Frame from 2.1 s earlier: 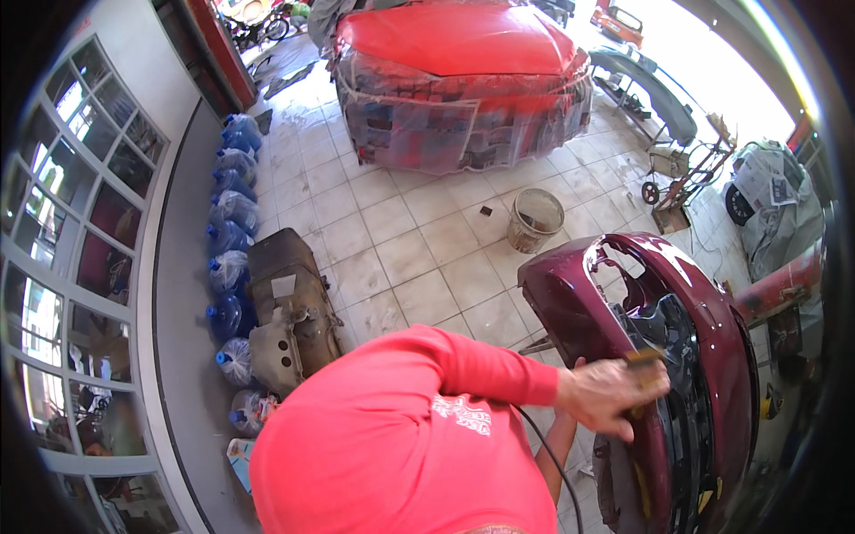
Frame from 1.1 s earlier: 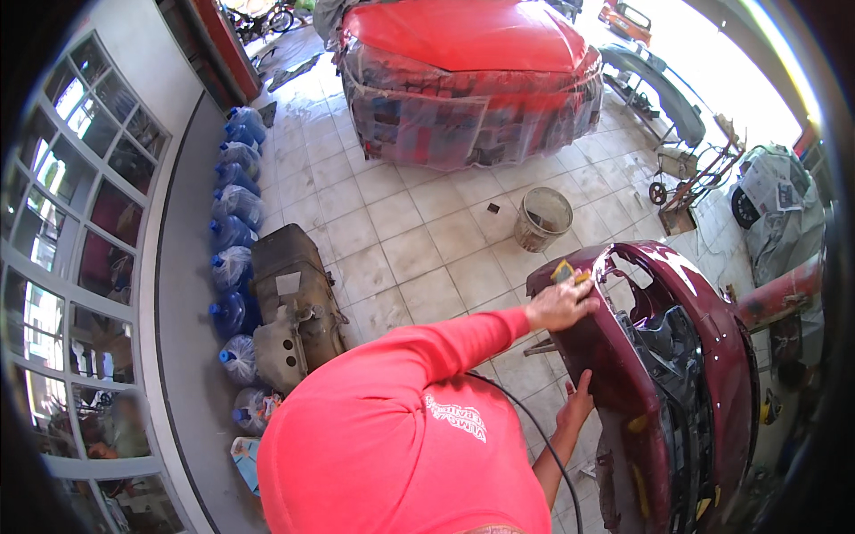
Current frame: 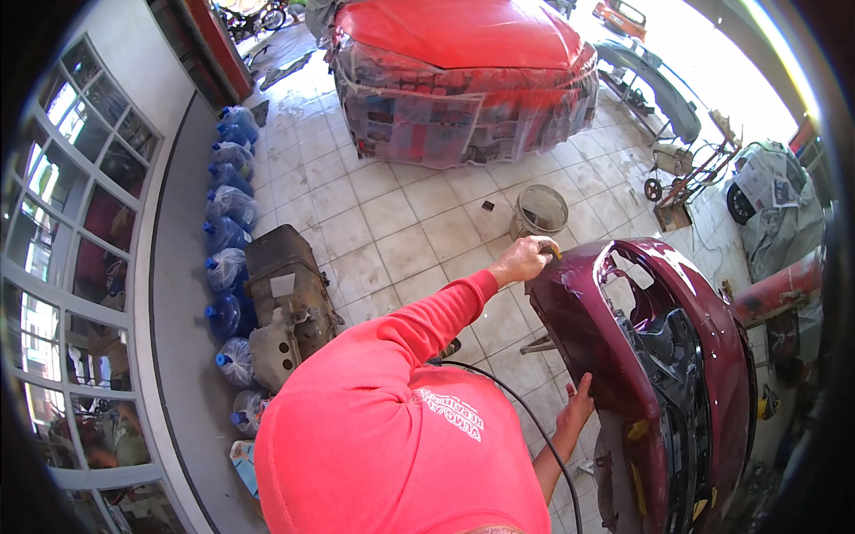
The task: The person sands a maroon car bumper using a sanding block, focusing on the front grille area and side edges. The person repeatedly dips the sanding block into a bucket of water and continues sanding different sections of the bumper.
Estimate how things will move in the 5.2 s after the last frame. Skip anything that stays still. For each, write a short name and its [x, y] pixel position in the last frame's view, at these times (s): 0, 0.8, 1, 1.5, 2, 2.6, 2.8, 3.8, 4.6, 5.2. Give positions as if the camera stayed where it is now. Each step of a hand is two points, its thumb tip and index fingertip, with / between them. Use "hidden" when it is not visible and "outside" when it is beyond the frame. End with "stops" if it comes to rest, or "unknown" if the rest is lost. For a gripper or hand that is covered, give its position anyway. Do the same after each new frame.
yellow sanding block with gray sandpaper: [549, 250] [559, 267] [565, 281] [566, 265] [562, 258] [565, 268] [564, 263] [565, 251] [568, 253] [612, 304]
left hand: [549, 254]/[556, 240] [564, 306]/[589, 278] [566, 311]/[592, 285] [564, 302]/[587, 279] [596, 299]/[587, 268] [592, 317]/[588, 274] [592, 315]/[588, 271] [592, 298]/[592, 261] [606, 293]/[590, 259] [608, 334]/[627, 318]
right hand: [587, 372]/[581, 374] [580, 369]/[578, 369] [579, 369]/[577, 372] [587, 382]/[588, 383] [589, 381]/[588, 383] [575, 373]/[576, 374] [575, 369]/[574, 371] [570, 367]/[564, 375] [583, 373]/[578, 375] [590, 373]/[583, 373]

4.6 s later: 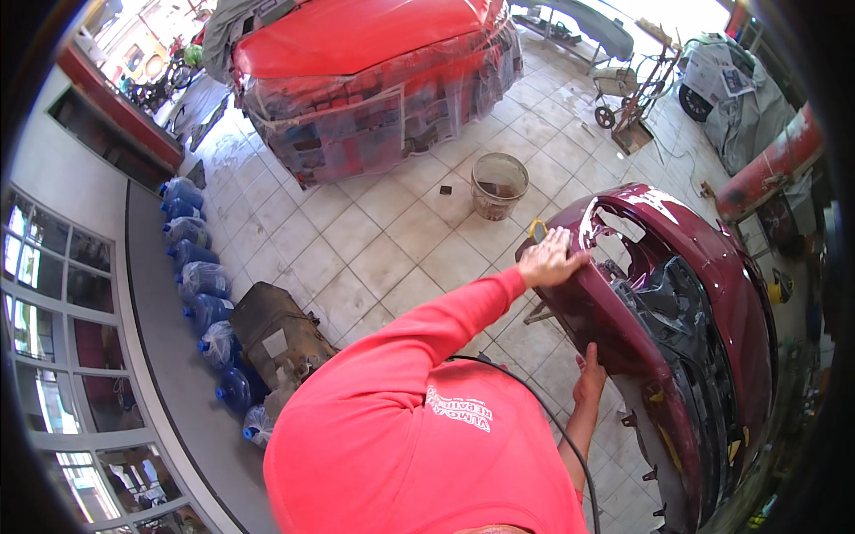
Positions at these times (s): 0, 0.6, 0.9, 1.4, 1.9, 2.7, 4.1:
yellow sanding block with gray sandpaper: [541, 234] [601, 275] [547, 244] [567, 256] [547, 260] [550, 207] hidden
left hand: [591, 265]/[566, 231] [605, 308]/[621, 285] [569, 271]/[573, 254] [591, 303]/[609, 277] [561, 271]/[570, 256] [555, 203]/[562, 187] [360, 329]/[359, 337]
right hand: [591, 343]/[587, 344] [598, 341]/[592, 341] [594, 341]/[590, 339] [580, 339]/[574, 343] [583, 341]/[574, 348] [582, 349]/[582, 350] [479, 336]/[488, 349]

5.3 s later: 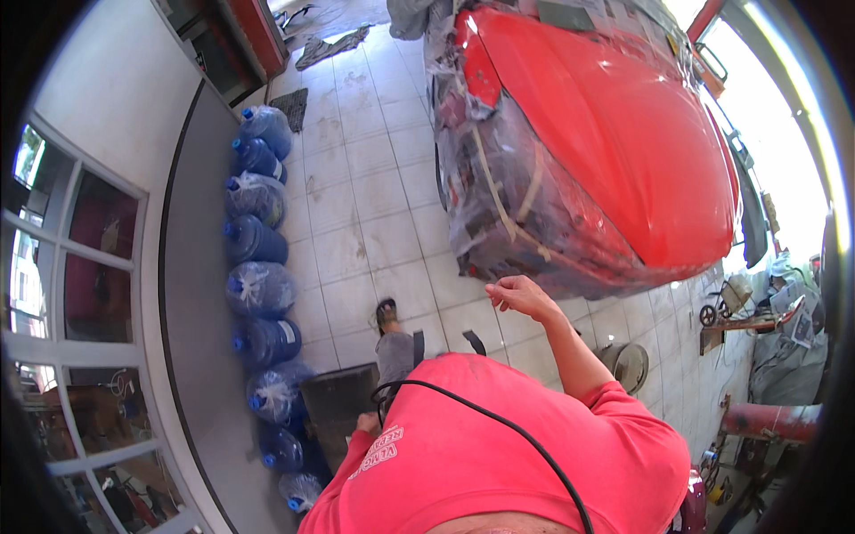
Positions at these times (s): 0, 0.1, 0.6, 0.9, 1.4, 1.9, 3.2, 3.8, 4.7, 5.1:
yellow sanding block with gray sandpaper: hidden hidden hidden hidden [317, 219] [316, 187] hidden [324, 186] [444, 278] [519, 313]
left hand: [378, 407]/[375, 413] [382, 393]/[376, 399] [303, 215]/[301, 220] [324, 206]/[320, 213] [318, 207]/[317, 215] [318, 176]/[316, 183] [320, 179]/[317, 186] [332, 179]/[334, 184] [446, 279]/[447, 276] [517, 320]/[518, 317]
right hand: [488, 290]/[492, 304] [468, 250]/[479, 254] [480, 122]/[502, 118] [506, 62]/[532, 62] [503, 2]/[541, 5] [501, 7]/[532, 10] [403, 111]/[416, 122] [415, 218]/[411, 245] [404, 380]/[405, 391] [437, 405]/[436, 414]

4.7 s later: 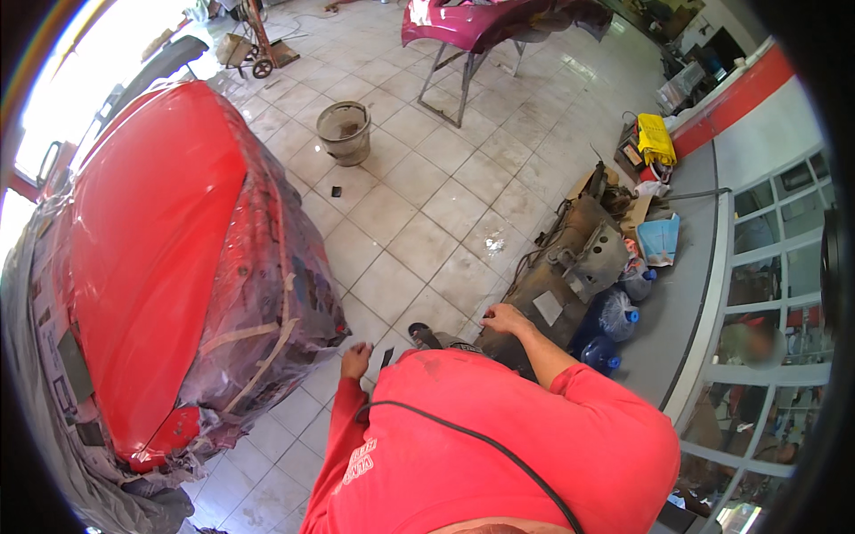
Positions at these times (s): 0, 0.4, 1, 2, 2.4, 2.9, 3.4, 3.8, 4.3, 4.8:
yellow sanding block with gray sandpaper: [367, 348] [356, 266] [360, 178] [343, 152] [366, 157] [394, 77] outside outside outside outside
left hand: [367, 347]/[363, 346] [364, 264]/[360, 263] [357, 176]/[352, 162] [341, 150]/[342, 152] [366, 154]/[364, 157] [351, 157]/[353, 160] outside outside outside outside
right hand: [477, 325]/[484, 316] [480, 285]/[487, 278] [497, 259]/[503, 267] outside outside outside outside outside outside outside

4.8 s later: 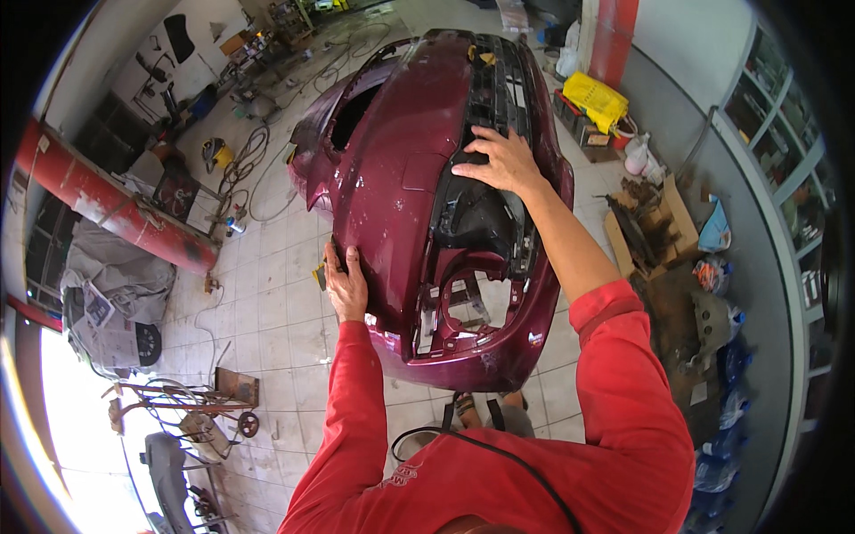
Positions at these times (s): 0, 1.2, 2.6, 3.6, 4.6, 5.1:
yellow sanding block with gray sandpaper: [323, 275] [427, 218] [418, 206] [547, 205] [530, 143] [529, 156]
left hand: [355, 249]/[326, 245] [475, 249]/[449, 199] [472, 219]/[451, 183] [592, 207]/[556, 177] [582, 152]/[546, 127] [558, 164]/[533, 140]
right hand: [456, 176]/[470, 150] [475, 164]/[478, 152] [521, 167]/[519, 126] [556, 247]/[575, 184] [596, 251]/[586, 197] [637, 197]/[623, 167]

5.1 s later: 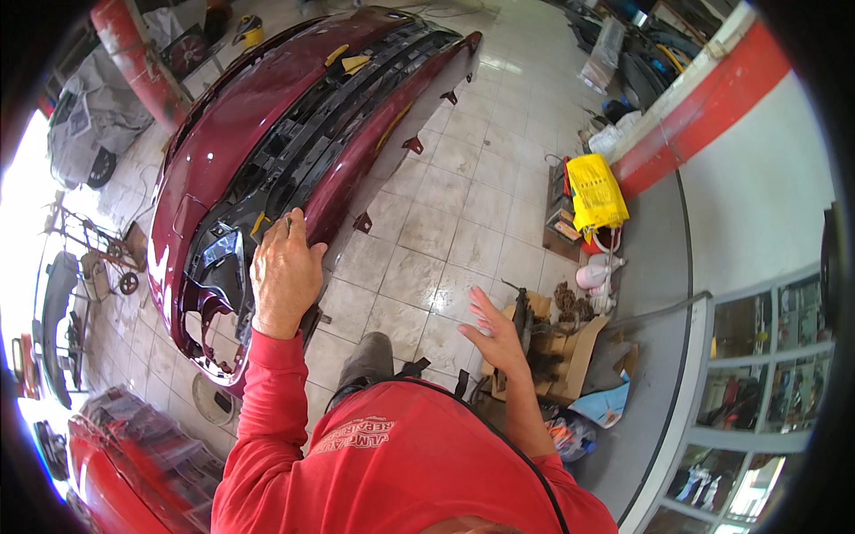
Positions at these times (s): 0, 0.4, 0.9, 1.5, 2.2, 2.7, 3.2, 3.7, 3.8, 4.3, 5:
yellow sanding block with gray sandpaper: [266, 227] [271, 227] [280, 224] [350, 136] [323, 231] [333, 195] [388, 106] [412, 77] [419, 74] [394, 99] [299, 257]
left hand: [312, 249]/[292, 210] [317, 236]/[297, 204] [335, 232]/[299, 189] [401, 116]/[372, 111] [335, 187]/[307, 195] [343, 151]/[325, 162] [408, 90]/[405, 101] [441, 66]/[425, 74] [452, 66]/[435, 65] [419, 91]/[407, 91] [305, 217]/[304, 233]
right hand: [457, 331]/[473, 287] [405, 212]/[397, 155] [372, 63]/[338, 22] [348, 69]/[319, 42] [341, 69]/[314, 40] [344, 72]/[310, 42] [341, 79]/[307, 49] [349, 74]/[311, 48] [349, 70]/[313, 42] [340, 77]/[308, 47] [346, 79]/[311, 47]

